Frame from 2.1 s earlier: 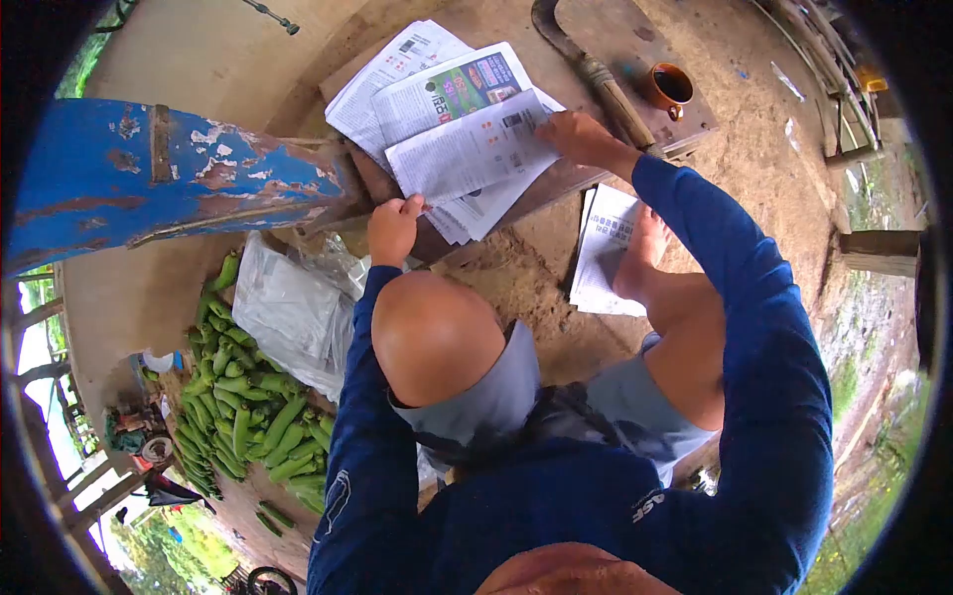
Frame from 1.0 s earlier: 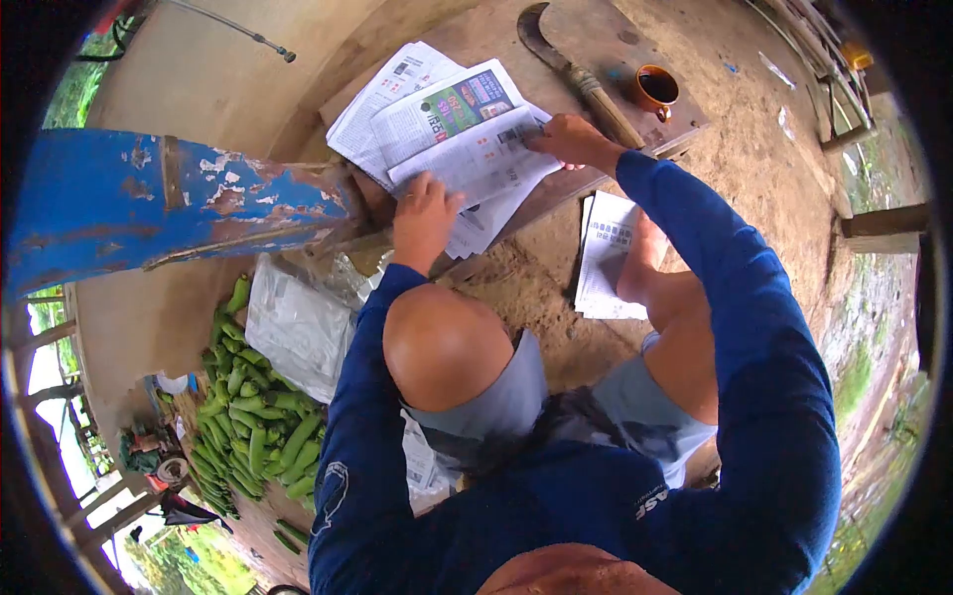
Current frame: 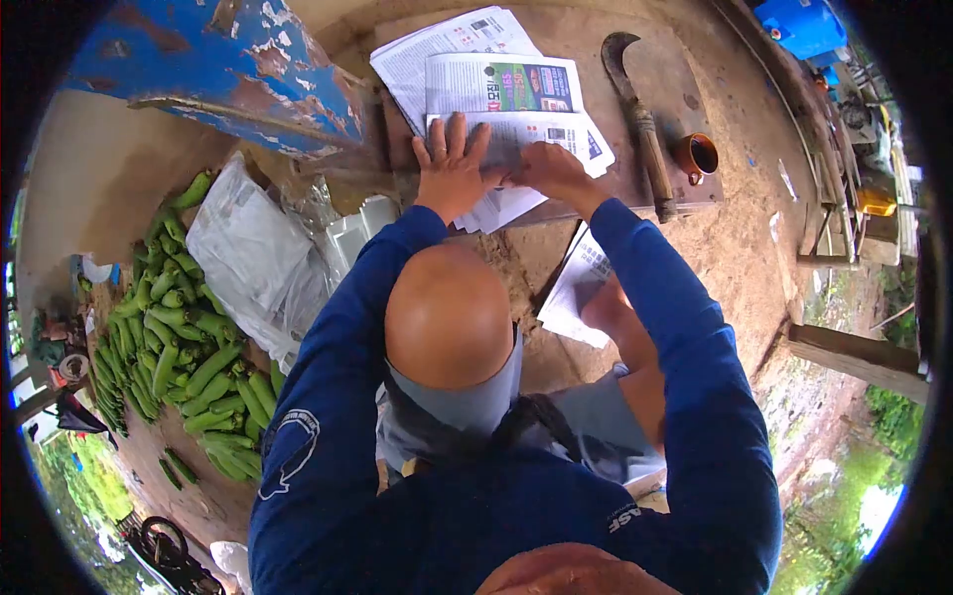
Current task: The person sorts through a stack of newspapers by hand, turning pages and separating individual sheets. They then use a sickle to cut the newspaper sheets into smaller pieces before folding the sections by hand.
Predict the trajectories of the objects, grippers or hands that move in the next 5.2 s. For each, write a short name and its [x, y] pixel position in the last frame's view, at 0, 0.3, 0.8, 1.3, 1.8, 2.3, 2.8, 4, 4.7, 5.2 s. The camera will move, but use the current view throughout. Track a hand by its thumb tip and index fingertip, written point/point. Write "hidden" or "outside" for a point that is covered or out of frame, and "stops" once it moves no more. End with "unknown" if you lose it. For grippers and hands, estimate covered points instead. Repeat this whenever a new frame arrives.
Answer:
sickle with wooden handle: [639, 116] [639, 116] [639, 116] [639, 116] [639, 116] [639, 116] [644, 124] [626, 285] [569, 283] [548, 290]
newspaper with green and blue advert: [503, 89] [506, 88] [518, 87] [526, 86] [525, 87] [529, 90] [508, 98] [491, 97] [497, 89] [492, 89]
narrow folded newspaper section: [506, 143] [511, 145] [513, 147] [516, 147] [514, 147] [521, 146] [549, 163] [556, 146] stops
left hand: [498, 176]/[484, 127] [492, 181]/[479, 129] [464, 181]/[458, 132] [454, 187]/[458, 136] [451, 185]/[459, 137] [456, 192]/[469, 177] [481, 191]/[501, 162] [532, 155]/[509, 113] [541, 133]/[537, 142] [538, 130]/[519, 132]
right hand: [507, 183]/[529, 171] [516, 186]/[535, 170] [546, 182]/[555, 168] [566, 190]/[573, 174] [573, 186]/[575, 175] [595, 152]/[599, 149] [641, 128]/[649, 111] [649, 303]/[647, 278] [584, 310]/[574, 276] [545, 312]/[559, 272]

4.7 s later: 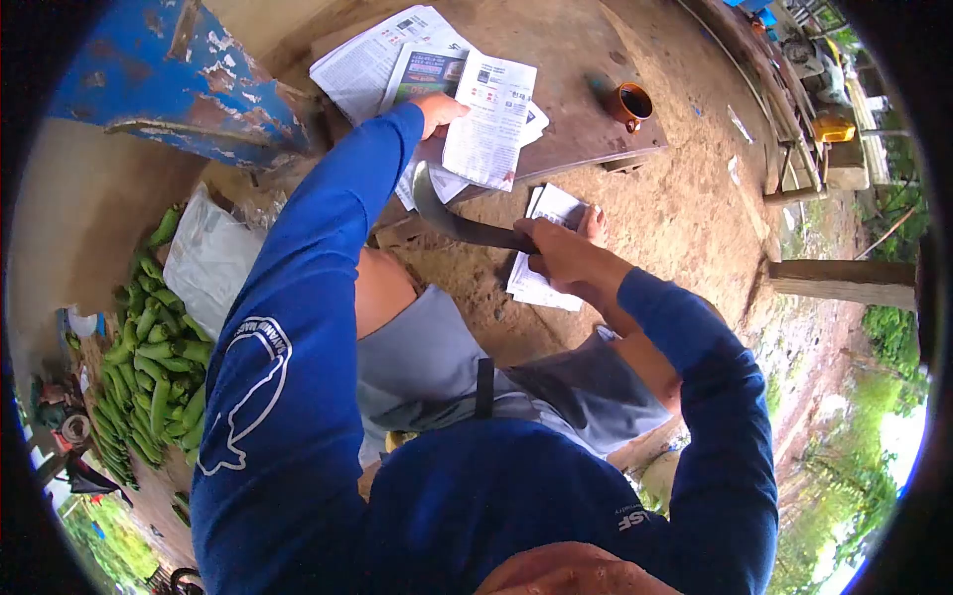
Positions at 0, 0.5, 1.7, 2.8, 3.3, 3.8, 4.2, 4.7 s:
sickle with wooden handle: [521, 241] [502, 253] [592, 231] [587, 177] [586, 162] [594, 166] [601, 154] [612, 160]
newspaper with green and blue advert: [426, 77] [406, 86] [444, 89] [465, 77] [476, 70] [487, 67] hidden hidden
narrow folded newspaper section: [490, 119] [490, 119] [497, 117] [505, 122] [509, 123] [511, 124] hidden hidden
left hand: [472, 109]/[471, 119] [470, 108]/[454, 115] [487, 127]/[472, 94] [490, 130]/[485, 100] [491, 133]/[488, 102] [509, 119]/[494, 104] unknown
right hand: [539, 263]/[523, 232] [503, 273]/[510, 233] [594, 244]/[593, 219] [592, 191]/[593, 169] [590, 175]/[590, 154] [598, 181]/[601, 159] [602, 169]/[603, 147] [612, 172]/[613, 150]

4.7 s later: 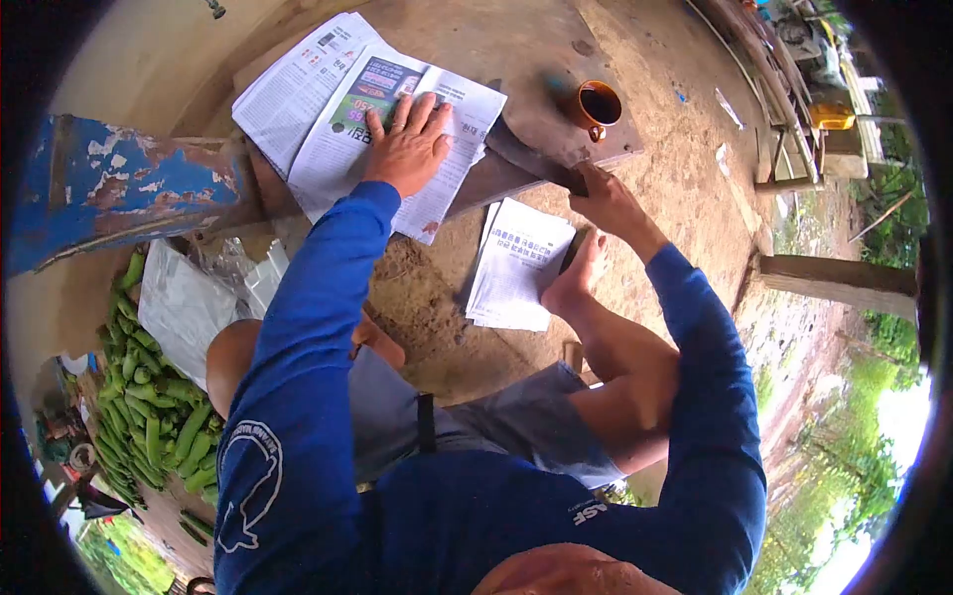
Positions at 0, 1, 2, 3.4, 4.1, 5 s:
sickle with wooden handle: [569, 178] [589, 187] [514, 112] [530, 146] stops
newspaper with green and blue advert: hidden [368, 116] [350, 147] stops
narrow folded newspaper section: hidden [454, 152] [416, 158] [437, 194] [379, 249] [371, 320]
right hand: [569, 195]/[571, 166] [598, 211]/[598, 178] [502, 139]/[519, 99] [438, 346]/[428, 204] [467, 261]/[451, 230] [437, 262]/[399, 229]

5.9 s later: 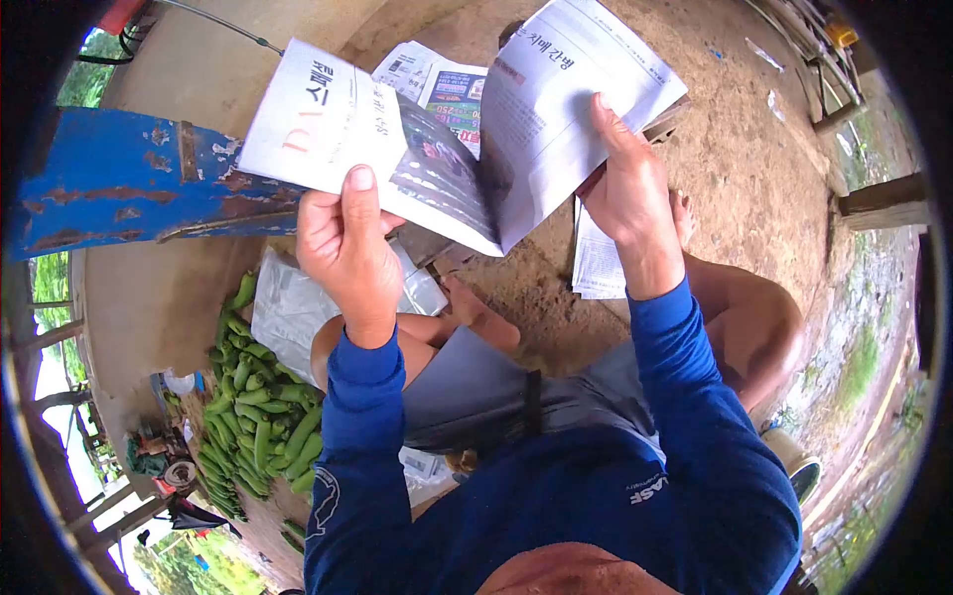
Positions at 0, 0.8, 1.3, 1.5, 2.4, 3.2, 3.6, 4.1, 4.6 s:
narrow folded newspaper section: [484, 164] [435, 78] [496, 164] [500, 146] [489, 145] stops
left hand: [365, 175]/[369, 171] [186, 262]/[169, 212] [403, 175]/[397, 155] [480, 197]/[466, 181] [510, 225]/[470, 153] [502, 228]/[462, 154] [500, 227]/[455, 149] [491, 225]/[453, 146] [485, 228]/[451, 148]
right hand: [601, 97]/[565, 90] [667, 87]/[625, 64] [560, 124]/[543, 122] [516, 160]/[502, 163] [506, 205]/[493, 196] [502, 214]/[478, 177] [502, 213]/[477, 174] [502, 212]/[479, 185] [505, 209]/[482, 183]

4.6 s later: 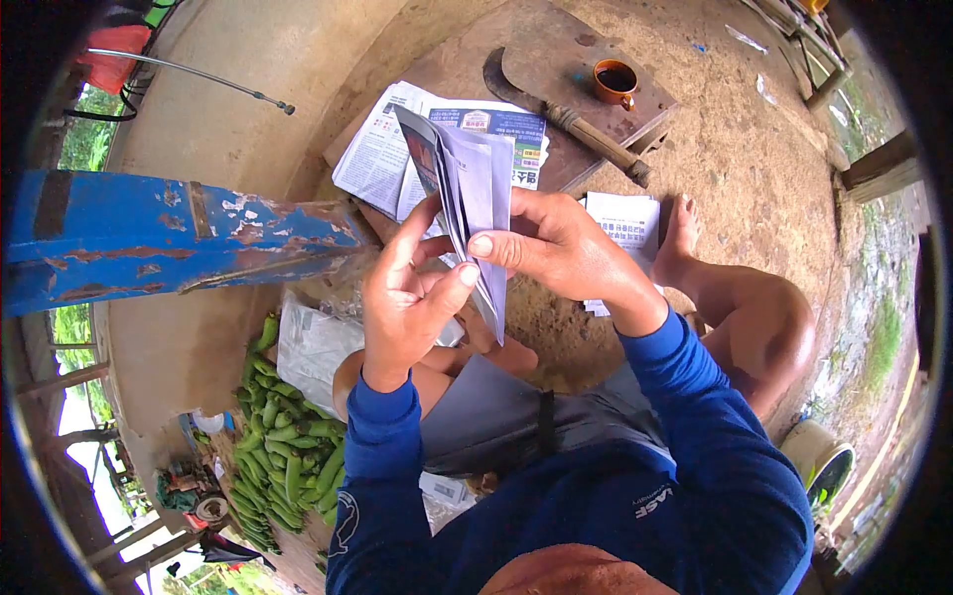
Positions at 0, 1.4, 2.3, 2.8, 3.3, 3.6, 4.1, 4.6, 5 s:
narrow folded newspaper section: [462, 193] [453, 190] [443, 186] [392, 201] [354, 214] [366, 183] [376, 183] [444, 196] [480, 197]
left hand: [469, 266]/[432, 195] [456, 264]/[394, 195] [405, 244]/[406, 239] [306, 247]/[317, 233] [237, 275]/[239, 245] [234, 281]/[229, 235] [244, 261]/[245, 223] [352, 249]/[358, 242] [515, 236]/[500, 218]
right hand: [479, 249]/[461, 226] [502, 192]/[476, 204] [508, 188]/[489, 174] [535, 166]/[523, 159] [543, 165]/[529, 157] [546, 163]/[533, 159] [547, 167]/[535, 159] [560, 169]/[552, 164] [562, 172]/[554, 173]

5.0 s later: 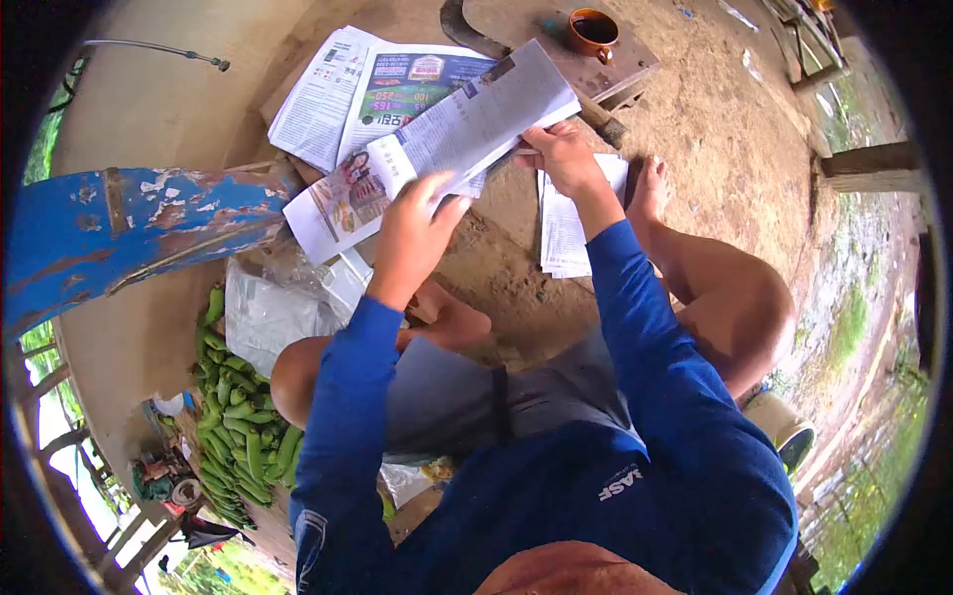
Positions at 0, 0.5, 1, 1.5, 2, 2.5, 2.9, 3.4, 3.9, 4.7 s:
narrow folded newspaper section: [424, 155] [440, 140] [439, 143] [432, 154] [442, 154] [463, 132] [431, 151] stops
single small newspaper sheet: hidden [488, 86] [478, 94] [340, 144] [340, 201] [364, 180] [411, 148] [427, 177] [416, 181] [409, 220]
left hand: [465, 200]/[448, 178] [499, 134]/[493, 119] [453, 135]/[444, 130] [333, 182]/[309, 175] [314, 236]/[309, 235] [326, 202]/[331, 194] [426, 198]/[402, 168] [444, 223]/[415, 179] [425, 235]/[413, 200] [366, 267]/[362, 261]
right hand: [523, 127]/[514, 126] [512, 127]/[512, 140] [512, 126]/[513, 142] [523, 127]/[520, 128] [531, 134]/[527, 138] [521, 147]/[536, 158] [426, 192]/[417, 169] [437, 207]/[432, 182] [426, 222]/[432, 136] [452, 170]/[443, 156]

